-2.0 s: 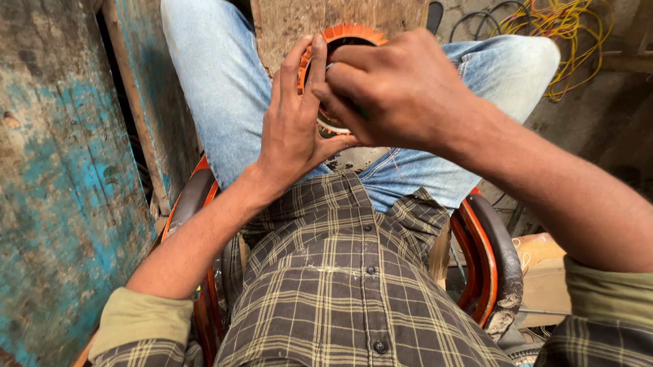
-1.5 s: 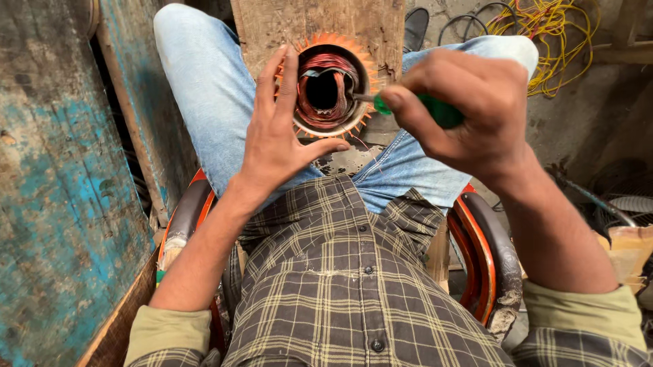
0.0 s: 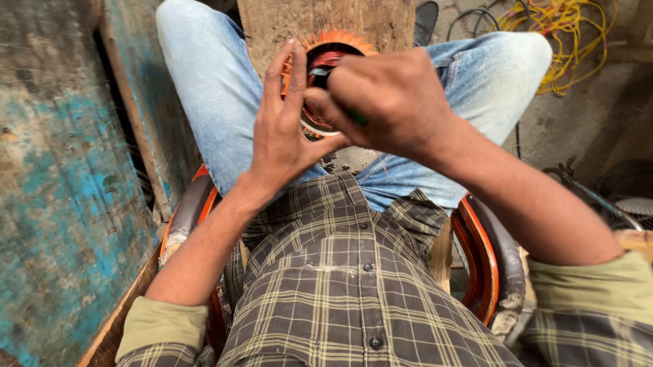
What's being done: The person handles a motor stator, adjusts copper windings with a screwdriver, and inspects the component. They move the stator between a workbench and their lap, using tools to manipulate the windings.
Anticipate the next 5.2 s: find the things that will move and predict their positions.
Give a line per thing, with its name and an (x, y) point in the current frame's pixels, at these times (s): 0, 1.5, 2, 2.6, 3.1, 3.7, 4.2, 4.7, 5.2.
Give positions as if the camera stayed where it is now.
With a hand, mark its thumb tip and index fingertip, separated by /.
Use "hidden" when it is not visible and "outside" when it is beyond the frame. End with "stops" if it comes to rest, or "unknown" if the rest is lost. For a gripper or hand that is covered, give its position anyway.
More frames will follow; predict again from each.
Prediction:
orange motor stator with copper windings: (324, 76) (334, 84) (332, 88) (334, 110) (332, 95) (337, 106) (338, 101) stops
green-handled screwdriver: (355, 115) (456, 155) (468, 151) (491, 146) (396, 206) (383, 193) (366, 179) (352, 160) (341, 140)
left hand: (355, 143)/(298, 48) (357, 104)/(333, 95) (266, 71)/(275, 37) (317, 137)/(300, 63) (359, 141)/(280, 100) (292, 132)/(288, 116) (323, 70)/(317, 29) (309, 50)/(335, 37) (322, 58)/(341, 42)
right hand: (314, 98)/(366, 103) (496, 166)/(481, 161) (549, 169)/(522, 159) (524, 180)/(512, 158) (404, 227)/(423, 214) (389, 205)/(402, 195) (356, 198)/(376, 181) (342, 181)/(356, 158) (336, 152)/(364, 160)

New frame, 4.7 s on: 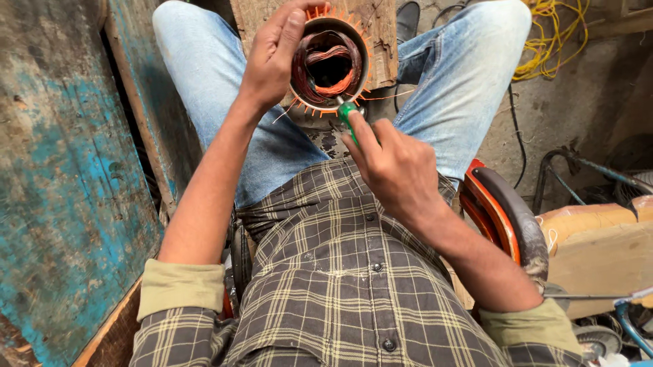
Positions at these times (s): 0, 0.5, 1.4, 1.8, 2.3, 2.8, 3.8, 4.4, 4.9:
green-handled screwdriver: (349, 115) (337, 96) (365, 92) (381, 106) (398, 96) (396, 111) (382, 131) (357, 114) (366, 113)
left hand: (300, 16)/(324, 6) (313, 24)/(329, 9) (314, 27)/(323, 10) (312, 28)/(322, 32) (311, 31)/(321, 23) (310, 29)/(321, 31) stops
right hand: (341, 139)/(353, 112) (333, 107)/(361, 114) (358, 102)/(373, 89) (380, 115)/(388, 100) (404, 98)/(404, 81) (397, 126)/(402, 104) (387, 148)/(393, 130) (355, 136)/(367, 116) (367, 129)/(375, 111)

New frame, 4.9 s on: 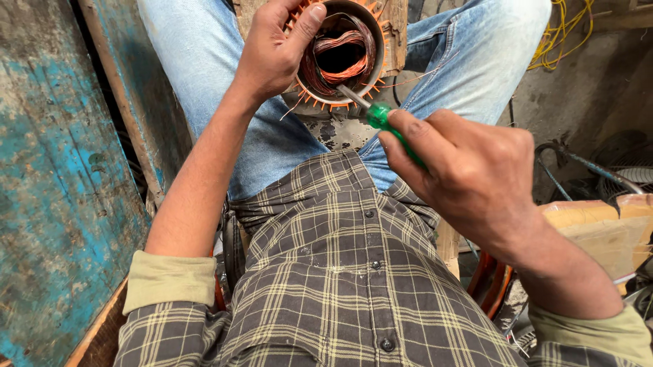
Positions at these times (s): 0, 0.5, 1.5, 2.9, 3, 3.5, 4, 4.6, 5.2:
orange motor stator with copper windings: (340, 53) (337, 51) (341, 50) (339, 52) (338, 50) (338, 49) (339, 49) (350, 44) (344, 45)
green-handled screwdriver: (382, 118) (378, 102) (392, 114) (397, 109) (402, 106) (390, 123) (366, 114) (381, 104) (396, 108)
left hand: (320, 11)/(329, 14) (319, 12)/(330, 14) (320, 13)/(327, 10) (317, 11)/(326, 13) (315, 10)/(325, 13) (318, 8)/outside (316, 10)/outside (343, 96)/(344, 64) (343, 76)/(350, 60)
right hand: (381, 136)/(391, 117) (375, 118)/(394, 109) (394, 133)/(402, 110) (395, 113)/(402, 101) (408, 110)/(413, 99) (396, 137)/(404, 120) (367, 132)/(380, 115) (379, 123)/(393, 113) (396, 121)/(410, 103)

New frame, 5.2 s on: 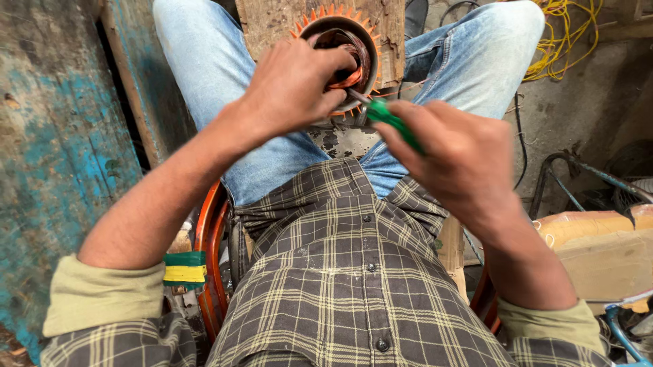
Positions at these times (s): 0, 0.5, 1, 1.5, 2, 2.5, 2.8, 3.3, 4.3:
orange motor stator with copper windings: (339, 59) (343, 63) (338, 63) (340, 65) (335, 68) (327, 63) (323, 54) (326, 51) (330, 61)
green-handled screwdriver: (383, 115) (476, 18) (349, 7) (350, 13) stops
left hand: (339, 88)/(345, 73) (343, 81)/(343, 38) (349, 87)/outside (347, 92)/(341, 39) (329, 71)/(326, 58) (302, 70)/(295, 44) (304, 68)/(305, 41) (305, 78)/(306, 43) (331, 53)/(322, 42)
right hand: (384, 128)/(396, 111) (498, 23)/(492, 21) (365, 38)/(367, 9) (369, 42)/(366, 12) (371, 103)/(377, 69) (334, 98)/(340, 52) (335, 104)/(347, 45) (338, 88)/(339, 54) (346, 74)/(349, 45)

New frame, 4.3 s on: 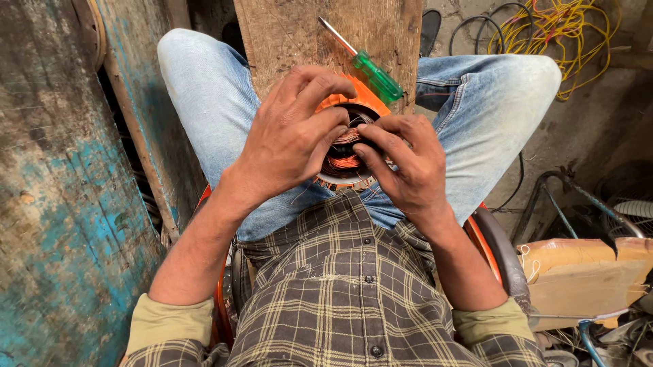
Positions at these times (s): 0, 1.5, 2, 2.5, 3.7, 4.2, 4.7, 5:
grey curved insulation strip: hidden (347, 123) (353, 120) (324, 134) (327, 146) (351, 132) (349, 139) (352, 139)
left hand: (346, 130)/(338, 121) (337, 124)/(337, 116) (344, 120)/(335, 119) (337, 162)/(309, 153) (313, 148)/(315, 135) (330, 171)/(336, 160) (324, 147)/(324, 135) (330, 172)/(334, 163)
right hand: (359, 148)/(365, 126) (359, 126)/(360, 116) (361, 121)/(362, 112) (347, 134)/(339, 117) (336, 180)/(344, 171) (345, 177)/(349, 168) (354, 177)/(366, 167) (359, 176)/(370, 164)

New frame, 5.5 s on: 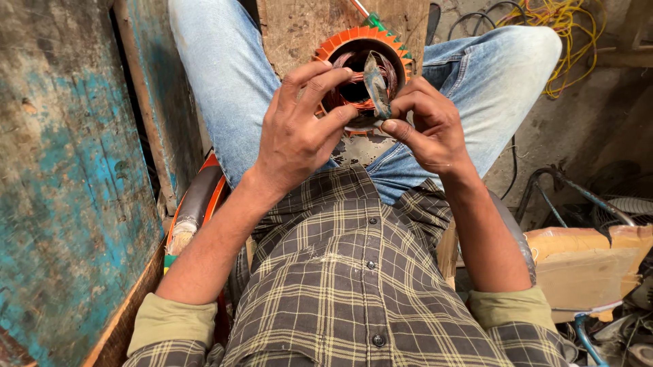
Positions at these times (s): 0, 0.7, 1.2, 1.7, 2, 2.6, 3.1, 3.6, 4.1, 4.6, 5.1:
orange motor stator with copper windings: (362, 80) (365, 76) (363, 78) (361, 78) (362, 78) (364, 77) (362, 80) (362, 82) (361, 70) (363, 66) (363, 76)
grey curved insulation strip: (377, 90) (361, 92) (381, 85) (389, 81) (396, 77) (409, 105) (471, 130) outside outside stops
left hand: (347, 121)/(351, 110) (357, 117)/(360, 97) (360, 115)/(359, 99) (357, 116)/(359, 100) (359, 117)/(359, 100) (356, 116)/(359, 97) (360, 118)/(358, 102) (332, 83)/(327, 70) (334, 96)/(341, 64) (343, 89)/(345, 69) (357, 71)/(356, 58)
right hand: (382, 126)/(390, 118) (377, 120)/(381, 110) (375, 121)/(393, 117) (398, 111)/(408, 101) (407, 110)/(411, 103) (415, 142)/(427, 130) (517, 157)/(526, 154) (475, 16)/(485, 8) (374, 25)/(376, 12) (369, 30)/(372, 17) (369, 29)/(372, 14)

